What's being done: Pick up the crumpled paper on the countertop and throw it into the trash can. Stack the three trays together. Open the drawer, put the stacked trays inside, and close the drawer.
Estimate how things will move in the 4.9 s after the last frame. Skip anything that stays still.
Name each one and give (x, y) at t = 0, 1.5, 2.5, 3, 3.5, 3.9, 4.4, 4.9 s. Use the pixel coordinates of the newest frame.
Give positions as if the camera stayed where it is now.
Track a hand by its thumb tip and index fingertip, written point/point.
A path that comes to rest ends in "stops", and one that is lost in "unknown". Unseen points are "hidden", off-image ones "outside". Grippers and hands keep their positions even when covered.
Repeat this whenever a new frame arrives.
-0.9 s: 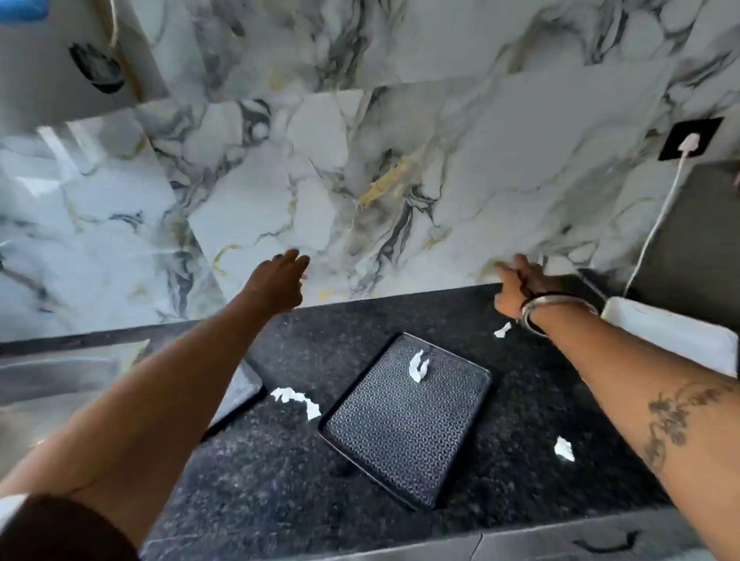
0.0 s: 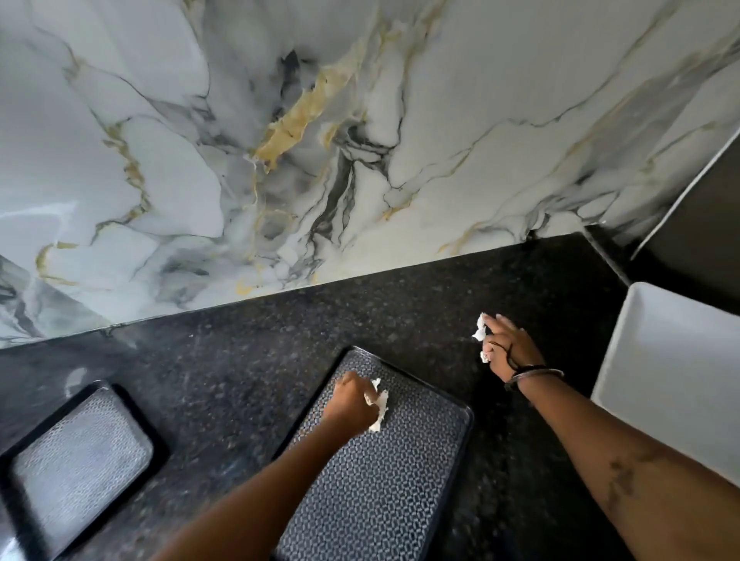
crumpled white paper: (378, 406) outside hidden hidden hidden hidden hidden hidden
crumpled white paper: (481, 332) outside hidden hidden hidden hidden hidden hidden
large black patterned tray: (376, 468) (376, 468) (368, 503) outside stops
small black tray: (79, 468) (79, 468) (79, 468) (79, 468) (141, 429) (359, 514) (365, 538) (368, 535)
deep white plastic tray: (676, 376) (676, 376) (676, 376) (676, 376) (441, 417) (377, 540) (377, 526) (377, 526)
left hand: (373, 405)/(371, 407) outside (263, 517)/(252, 504) unknown
right hand: (491, 353)/(483, 346) outside (479, 483)/(487, 496) unknown

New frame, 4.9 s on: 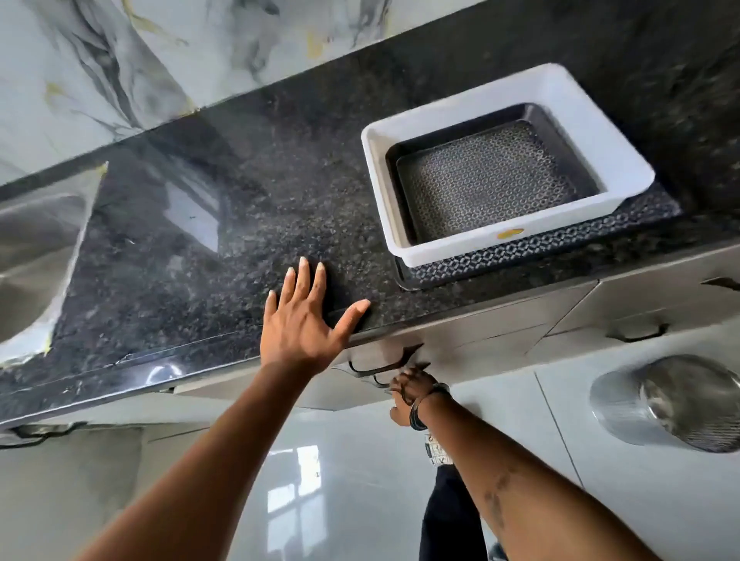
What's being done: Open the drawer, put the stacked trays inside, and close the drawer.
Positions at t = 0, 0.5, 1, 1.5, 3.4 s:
large black patterned tray: (543, 244) (543, 244) (543, 244) (474, 287) (407, 432)
small black tray: (491, 179) (491, 179) (491, 179) (454, 199) (399, 390)
deep white plastic tray: (504, 165) (504, 165) (504, 165) (457, 190) (401, 400)
wire basket drawer: (405, 379) (419, 458) (410, 490) (410, 490) (402, 436)
left hand: (360, 300)/(317, 263) (362, 303)/(318, 266) (341, 201)/(340, 239) (345, 205)/(349, 236) (239, 457)/(277, 483)
right hand: (396, 402)/(396, 385) outside/(422, 532) (636, 353)/(642, 367) (583, 181)/(611, 186) (578, 408)/(571, 424)

